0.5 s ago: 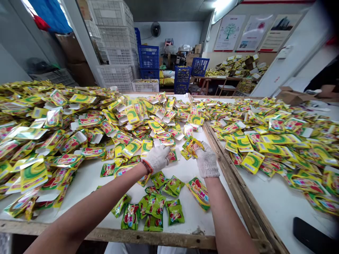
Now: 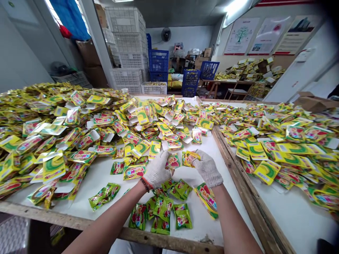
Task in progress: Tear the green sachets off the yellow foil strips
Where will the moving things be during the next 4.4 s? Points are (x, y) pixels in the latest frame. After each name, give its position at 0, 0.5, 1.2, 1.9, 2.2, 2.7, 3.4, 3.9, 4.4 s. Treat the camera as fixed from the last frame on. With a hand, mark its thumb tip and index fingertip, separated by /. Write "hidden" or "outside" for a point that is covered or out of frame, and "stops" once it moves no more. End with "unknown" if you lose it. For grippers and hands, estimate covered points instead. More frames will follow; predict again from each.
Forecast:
bunch of yellow foil sachets: (191, 159) (187, 162) (188, 165) (184, 166) hidden hidden hidden hidden hidden
yellow-green candy box: (173, 161) (172, 166) (174, 167) (174, 167) (174, 167) (168, 160) (167, 158) (167, 163) (169, 168)
left hand: (171, 170)/(171, 158) (172, 175)/(172, 163) (175, 176)/(175, 162) (171, 175)/(175, 161) (169, 174)/(175, 161) (172, 162)/(167, 155) (168, 160)/(164, 153) (170, 163)/(164, 155) (172, 172)/(169, 160)
right hand: (190, 157)/(189, 155) (185, 160)/(184, 159) (186, 164)/(186, 162) (184, 163)/(182, 163) (178, 167)/(175, 167) (183, 158)/(182, 158) (185, 156)/(183, 155) (177, 161)/(175, 162) (179, 170)/(177, 169)

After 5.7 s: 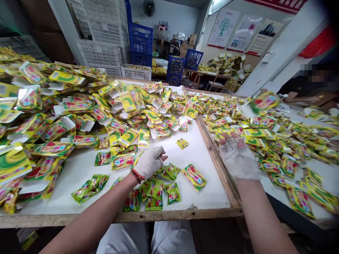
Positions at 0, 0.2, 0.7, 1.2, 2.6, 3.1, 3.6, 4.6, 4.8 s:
yellow-green candy box: (262, 104) (299, 120) hidden hidden hidden hidden hidden hidden hidden
yellow-green candy box: (194, 177) (194, 177) (194, 177) (194, 177) (194, 177) (191, 170) (168, 151) (159, 158) (159, 155)
small yellow foil sachet: (182, 143) (182, 143) (182, 146) (172, 148) (180, 152) (206, 183) (183, 172) (169, 152) (171, 152)
green sachet: (171, 172) (175, 173) (175, 175) (166, 150) (177, 153) (199, 181) (175, 170) hidden hidden
left hand: (167, 157)/(164, 155) (176, 166)/(172, 162) (173, 171)/(174, 163) (166, 151)/(164, 151) (175, 152)/(169, 153) (196, 165)/(190, 170) (180, 152)/(175, 150) (156, 166)/(159, 153) (156, 165)/(158, 151)
right hand: (226, 141)/(225, 140) (205, 151)/(204, 149) (183, 146)/(185, 143) (170, 149)/(172, 147) (178, 152)/(178, 151) (202, 182)/(199, 174) (180, 168)/(177, 163) (170, 151)/(169, 150) (171, 151)/(171, 150)

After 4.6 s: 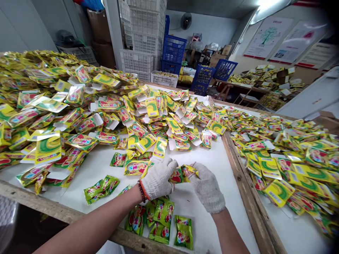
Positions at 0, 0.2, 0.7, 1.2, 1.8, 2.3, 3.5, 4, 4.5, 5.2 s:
yellow-green candy box: (151, 174) (151, 174) (151, 174) (151, 174) (151, 174) (151, 174) (151, 174) (151, 174) (151, 174) (165, 169)
bunch of green and yellow sachets: hidden hidden hidden hidden hidden hidden (174, 170) (179, 162) (179, 167) (189, 172)
left hand: (170, 183)/(176, 168) (171, 182)/(175, 166) (173, 184)/(179, 169) (171, 179)/(177, 164) (176, 173)/(174, 165) (118, 163)/(118, 164) (173, 167)/(172, 166) (177, 162)/(175, 161) (182, 166)/(175, 166) (172, 174)/(170, 170)
right hand: (189, 170)/(188, 168) (191, 171)/(190, 168) (191, 172)/(190, 170) (184, 173)/(180, 171) (180, 174)/(183, 178) (221, 168)/(219, 169) (177, 170)/(175, 168) (182, 162)/(181, 164) (180, 165)/(178, 162) (190, 169)/(188, 165)

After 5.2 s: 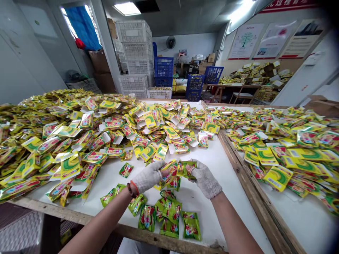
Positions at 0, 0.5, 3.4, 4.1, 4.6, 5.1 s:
yellow-green candy box: (168, 171) (171, 170) (244, 131) (268, 140) (288, 147) (288, 147)
yellow-green candy box: (152, 177) (152, 177) (152, 177) (152, 177) (152, 177) (159, 172)
bunch of green and yellow sachets: (186, 169) (191, 163) hidden hidden hidden hidden
small yellow foil sachet: (127, 154) (127, 154) hidden hidden (157, 165) (171, 166)
left hand: (171, 171)/(170, 169) (173, 175)/(172, 171) (143, 160)/(144, 161) (125, 155)/(126, 153) (158, 160)/(155, 166) (172, 165)/(169, 167)
right hand: (186, 165)/(186, 164) (190, 160)/(191, 160) (231, 153)/(228, 153) (174, 169)/(176, 162) (175, 165)/(178, 166) (177, 165)/(176, 166)

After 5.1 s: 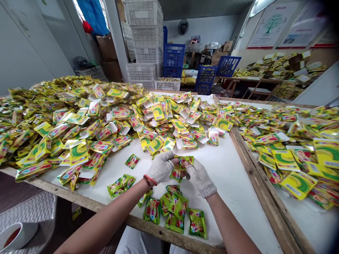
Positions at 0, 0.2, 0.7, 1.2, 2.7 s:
yellow-green candy box: (166, 167) (168, 166) (175, 164) (177, 167) (176, 177)
green sachet: (185, 162) (193, 158) (194, 161) (194, 162) hidden
small yellow foil sachet: (181, 162) (188, 160) (189, 163) (189, 164) hidden
left hand: (181, 161)/(177, 162) (172, 174)/(165, 161) (176, 164)/(174, 158) (175, 174)/(174, 161) (182, 177)/(178, 173)
right hand: (185, 161)/(184, 162) (191, 157)/(191, 159) (193, 157)/(191, 156) (194, 159)/(193, 158) (181, 172)/(185, 180)

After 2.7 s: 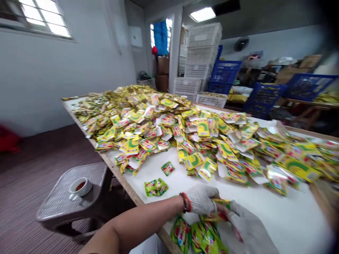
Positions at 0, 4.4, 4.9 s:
heap of yellow foil sachets: hidden (229, 219) (231, 211)
left hand: (227, 214)/(220, 205) (243, 202)/(247, 177) (193, 215)/(204, 206)

